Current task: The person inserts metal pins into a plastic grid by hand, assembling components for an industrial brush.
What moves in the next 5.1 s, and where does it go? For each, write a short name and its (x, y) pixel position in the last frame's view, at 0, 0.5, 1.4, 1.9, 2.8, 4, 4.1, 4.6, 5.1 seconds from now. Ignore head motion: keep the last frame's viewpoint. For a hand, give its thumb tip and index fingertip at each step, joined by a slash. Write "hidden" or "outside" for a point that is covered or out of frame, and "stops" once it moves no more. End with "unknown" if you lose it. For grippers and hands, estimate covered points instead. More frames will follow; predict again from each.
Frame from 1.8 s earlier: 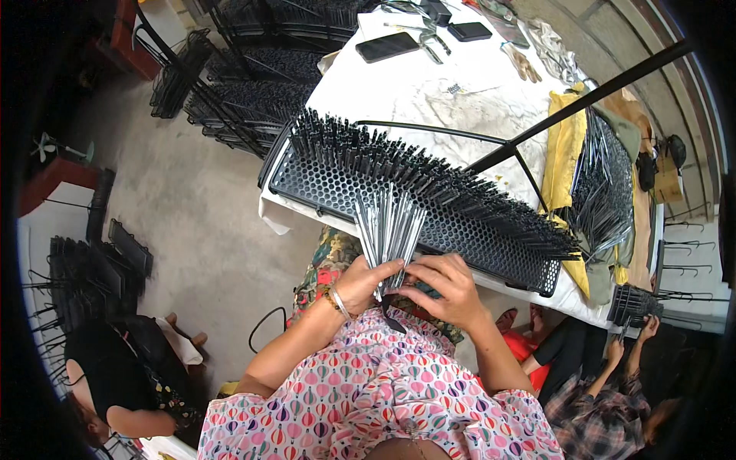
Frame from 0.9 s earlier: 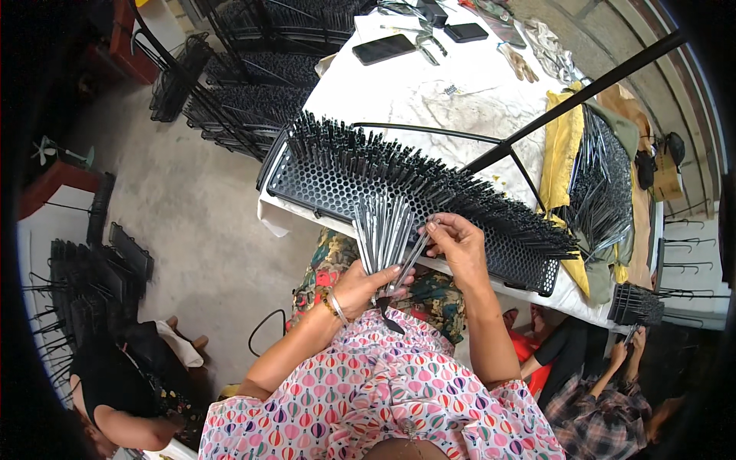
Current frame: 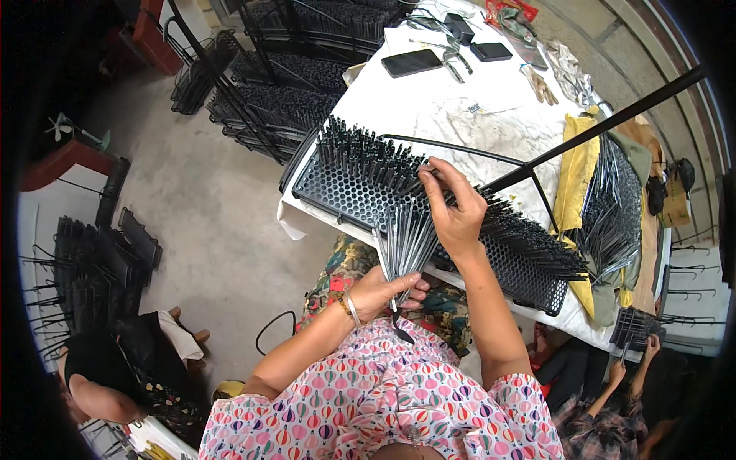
bundle of metal pins: (404, 246) (406, 249) (409, 249) (406, 249) (410, 248) (418, 254) stops
metal pin: hidden hidden (435, 262) (437, 260) (445, 203) (460, 205) hidden hidden hidden
metal pin: hidden hidden hidden hidden hidden hidden hidden (446, 271) (443, 199)
left hand: (416, 274)/(421, 275) (412, 273)/(419, 277) (419, 277)/(428, 273) (418, 279)/(425, 271) (422, 276)/(428, 272) (428, 281)/(435, 278) (429, 282)/(436, 278) (426, 281)/(433, 275) (424, 287)/(429, 284)
right hand: (427, 176)/(433, 159) (429, 171)/(434, 154) (454, 274)/(455, 261) (431, 306)/(422, 291) (467, 203)/(479, 190) (478, 201)/(478, 188) (482, 214)/(483, 202) (437, 315)/(427, 303) (456, 194)/(470, 176)

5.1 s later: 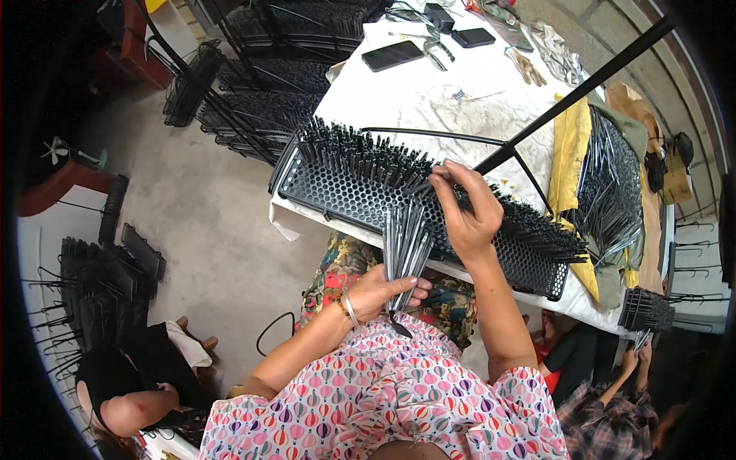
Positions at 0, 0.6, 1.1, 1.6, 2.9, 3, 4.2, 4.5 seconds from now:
metal pin: (422, 186) (399, 179) hidden hidden hidden hidden hidden hidden
metal pin: hidden hidden (430, 267) (426, 269) (416, 181) (415, 182) hidden hidden
right hand: (435, 180)/(447, 160) (406, 176)/(408, 160) (459, 262)/(459, 251) (436, 267)/(438, 260) (422, 176)/(431, 154) (422, 176)/(429, 155) (433, 310)/(422, 296) (440, 310)/(431, 297)

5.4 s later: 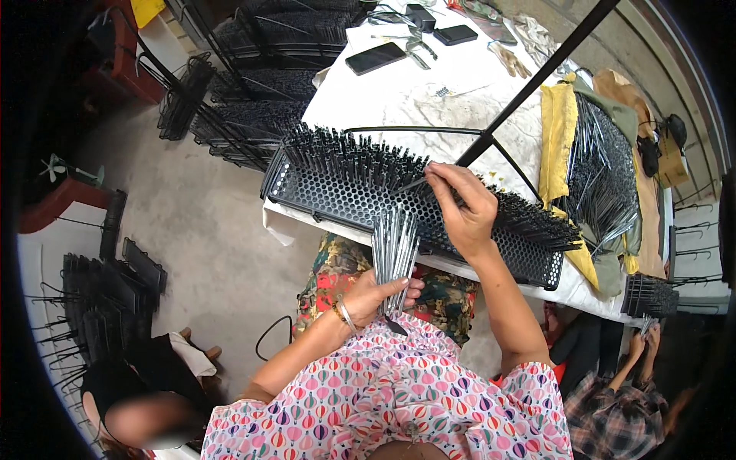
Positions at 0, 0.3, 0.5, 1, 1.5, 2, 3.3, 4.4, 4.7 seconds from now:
metal pin: (412, 184) (407, 179) (405, 176) (397, 171) (389, 173) (406, 173) hidden hidden hidden
metal pin: hidden hidden hidden hidden hidden hidden (422, 258) (412, 182) (412, 184)
right hand: (435, 180)/(436, 166) (422, 170)/(423, 157) (419, 165)/(416, 152) (407, 160)/(405, 147) (400, 169)/(399, 154) (426, 153)/(424, 139) (424, 257)/(431, 237) (421, 177)/(428, 158) (428, 182)/(428, 168)

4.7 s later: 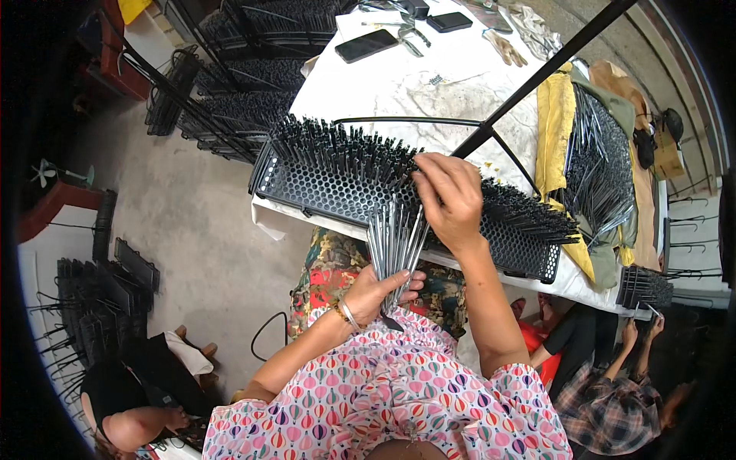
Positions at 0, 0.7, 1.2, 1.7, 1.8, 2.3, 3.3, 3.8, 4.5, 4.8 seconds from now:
metal pin: hidden (427, 243) (430, 186) (414, 181) (406, 180) (406, 177) hidden hidden hidden hidden
few metal pins: hidden hidden hidden hidden hidden hidden (428, 243) (439, 184) (428, 184) (435, 188)
right hand: (423, 176)/(424, 162) (429, 288)/(424, 275) (447, 182)/(453, 168) (427, 172)/(431, 159) (420, 174)/(422, 160) (418, 176)/(419, 157) (437, 216)/(434, 213) (453, 173)/(460, 163) (445, 184)/(451, 175) (452, 188)/(458, 177)

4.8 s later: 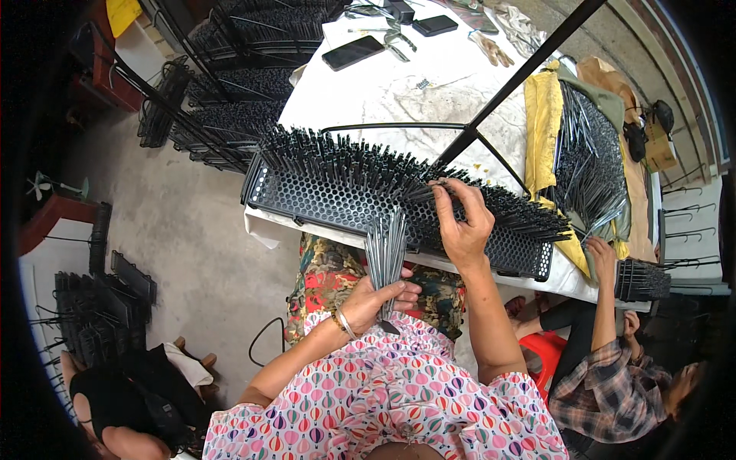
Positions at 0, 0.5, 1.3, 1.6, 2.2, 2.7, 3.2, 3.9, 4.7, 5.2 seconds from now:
few metal pins: hidden hidden hidden hidden hidden hidden (424, 275) (419, 270) (438, 194) (434, 192)
right hand: (440, 190)/(445, 179) (436, 186)/(444, 177) (427, 182)/(428, 165) (456, 205)/(457, 193) (425, 254)/(426, 244) (428, 257)/(434, 242) (422, 313)/(408, 304) (423, 305)/(412, 300) (450, 191)/(457, 179) (445, 192)/(453, 179)

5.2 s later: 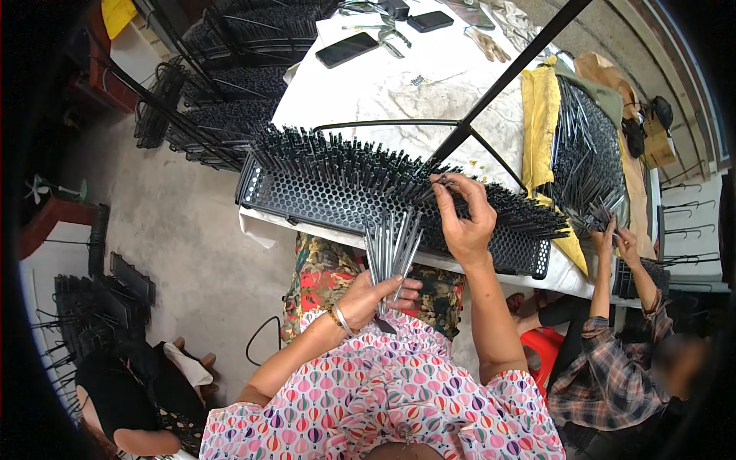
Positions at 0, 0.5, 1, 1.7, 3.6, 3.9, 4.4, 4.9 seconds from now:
bundle of metal pins: (391, 253) (389, 252) (388, 253) (395, 256) (402, 258) (404, 255) (412, 265) (412, 261)
few metal pins: hidden hidden (411, 236) (453, 196) (451, 201) hidden hidden hidden
metal pin: hidden hidden hidden hidden hidden hidden (441, 251) (476, 205)
left hand: (401, 277)/(410, 273) (399, 275)/(407, 272) (401, 277)/(410, 272) (405, 276)/(412, 275) (414, 277)/(422, 271) (417, 279)/(424, 272) (422, 293)/(430, 283) (422, 280)/(429, 274)
right hand: (439, 189)/(447, 176) (433, 192)/(437, 174) (423, 226)/(431, 210) (460, 192)/(467, 182) (463, 206)/(466, 190) (472, 214)/(478, 199) (449, 235)/(445, 231) (490, 201)/(493, 191)

